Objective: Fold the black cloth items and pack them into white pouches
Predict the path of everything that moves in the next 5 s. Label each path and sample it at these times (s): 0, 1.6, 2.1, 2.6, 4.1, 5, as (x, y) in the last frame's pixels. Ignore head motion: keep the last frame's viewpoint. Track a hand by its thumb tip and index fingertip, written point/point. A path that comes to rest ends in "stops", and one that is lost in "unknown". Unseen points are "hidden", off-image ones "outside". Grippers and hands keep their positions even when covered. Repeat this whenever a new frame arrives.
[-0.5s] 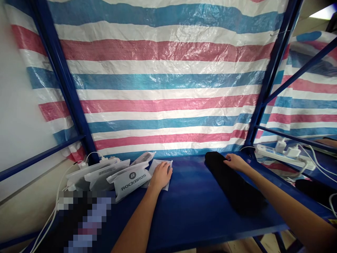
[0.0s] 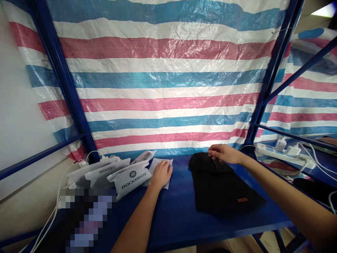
black balaclava with orange label: (221, 184) (222, 184) (222, 182) (224, 182) (242, 175) (242, 175)
frosted zip pouch with barcode sticker: (158, 172) (158, 172) (158, 172) (158, 172) hidden (185, 184)
frosted ROCKBROS zip pouch: (132, 179) (132, 179) (132, 179) (132, 179) (132, 179) (125, 183)
left hand: (171, 167)/(172, 164) (188, 165)/(190, 164) (187, 167)/(190, 168) (190, 171)/(194, 168) unknown
right hand: (207, 153)/(209, 155) (194, 168)/(193, 168) (195, 166)/(191, 164) (196, 171)/(195, 172) (192, 155)/(191, 157) (184, 171)/(183, 173)

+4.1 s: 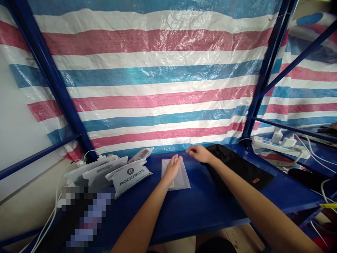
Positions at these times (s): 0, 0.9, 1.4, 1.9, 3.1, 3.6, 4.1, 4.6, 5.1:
frosted zip pouch with barcode sticker: hidden (182, 180) (182, 180) (189, 189) (191, 187) stops
frosted ROCKBROS zip pouch: (130, 177) (123, 181) (121, 182) (124, 182) (167, 159) (177, 156) (176, 155) (174, 155) (172, 155)
right hand: (188, 151)/(188, 153) (182, 167)/(181, 169) (182, 167)/(181, 169) (180, 167)/(181, 170) (183, 166)/(180, 160) (185, 165)/(179, 154) (182, 160)/(179, 158) (188, 161)/(184, 156) (184, 162)/(183, 163)

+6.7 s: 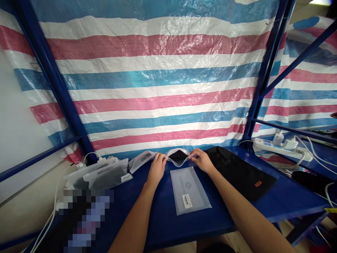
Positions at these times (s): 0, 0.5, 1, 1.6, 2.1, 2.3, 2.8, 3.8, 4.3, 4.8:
frosted zip pouch with barcode sticker: (189, 190) (189, 190) (189, 190) (189, 190) (189, 190) (189, 190) (189, 190) (189, 190) (194, 203) (169, 188)
frosted ROCKBROS zip pouch: (177, 157) (177, 157) (183, 156) (177, 155) (168, 153) (170, 154) (173, 170) (188, 181) (191, 188) (163, 178)
black balaclava with orange lettering: (179, 157) (186, 157) (182, 154) (183, 157) (191, 148) (185, 154) (187, 161) (193, 152) (195, 150) (192, 149)
left hand: (166, 158)/(167, 159) (176, 161)/(175, 158) (177, 159)/(179, 160) (166, 154)/(168, 161) (159, 152)/(162, 156) (166, 154)/(168, 160) (165, 154)/(168, 157) (173, 161)/(174, 162) (193, 176)/(197, 173) (184, 169)/(180, 177)
right hand: (189, 157)/(190, 158) (186, 163)/(184, 151) (182, 161)/(180, 161) (183, 161)/(184, 158) (192, 149)/(187, 150) (187, 155)/(183, 156) (189, 162)/(187, 163) (194, 152)/(192, 152) (197, 147)/(194, 148) (203, 145)/(198, 146)

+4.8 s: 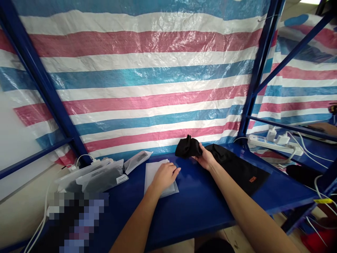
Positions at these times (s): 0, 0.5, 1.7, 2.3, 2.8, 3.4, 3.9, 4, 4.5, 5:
frosted ROCKBROS zip pouch: (159, 178) (149, 181) stops
black balaclava with orange lettering: (188, 148) (187, 148) (218, 170) (185, 165) (190, 168) (196, 136) (226, 171) (226, 171) (230, 171) (230, 171)
left hand: (180, 168)/(176, 176) (177, 165)/(174, 156) (176, 170)/(172, 161) (176, 164)/(176, 159) unknown
right hand: (199, 144)/(194, 145) (198, 145)/(196, 140) (213, 163)/(220, 158) (203, 150)/(199, 147) (192, 161)/(191, 160) (204, 120)/(208, 120) (238, 154)/(238, 155) (240, 160)/(243, 160) (236, 153)/(241, 150) (166, 160)/(166, 161)

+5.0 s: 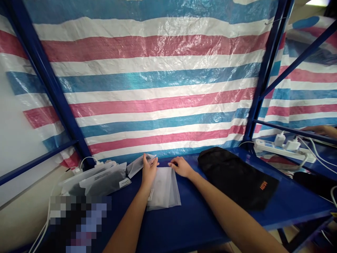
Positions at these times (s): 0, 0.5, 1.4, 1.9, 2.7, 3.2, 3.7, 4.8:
frosted zip pouch with barcode sticker: (173, 191) (174, 194) (190, 205) stops
frosted ROCKBROS zip pouch: (161, 187) (170, 196) (170, 203) stops
frosted white zip pouch: (140, 164) (142, 164) (157, 162) (158, 161) (164, 160) (170, 158) (172, 157) (174, 157)
left hand: (159, 158)/(147, 153) (153, 157)/(155, 159) (166, 160)/(167, 166) (172, 167)/(170, 165) (167, 162)/(165, 163) stops
right hand: (170, 164)/(170, 164) (175, 170)/(171, 171) (176, 164)/(174, 164) (174, 166)/(171, 167) (179, 160)/(179, 162) (183, 157)/(182, 158) (178, 161)/(175, 157) (176, 164)/(171, 162)

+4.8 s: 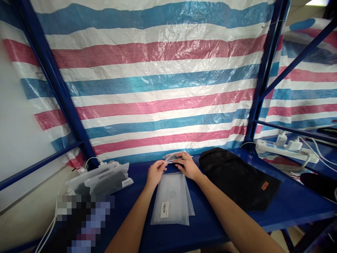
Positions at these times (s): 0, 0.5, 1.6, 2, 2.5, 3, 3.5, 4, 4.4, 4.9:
frosted white zip pouch: (174, 157) (173, 152) (169, 158) (153, 154) (167, 160) (170, 180) (168, 187) (167, 194) stops
folded black cloth: hidden (178, 156) (176, 160) (177, 163) (179, 153) (174, 162) (177, 155) (176, 156) (175, 156) (175, 153)
left hand: (167, 163)/(166, 162) (167, 162)/(162, 157) (158, 157)/(161, 159) (142, 157)/(145, 158) (162, 159)/(163, 158) (162, 157)/(165, 158) (164, 161)/(165, 161) (169, 167)/(168, 152) (171, 168)/(170, 152) (171, 164)/(171, 158)
right hand: (177, 165)/(172, 162) (181, 153)/(179, 149) (178, 160)/(176, 159) (181, 161)/(182, 161) (184, 154)/(182, 152) (181, 159)/(178, 160) (183, 154)/(180, 156) (183, 151)/(179, 154) (185, 150)/(176, 153) (178, 160)/(176, 158)

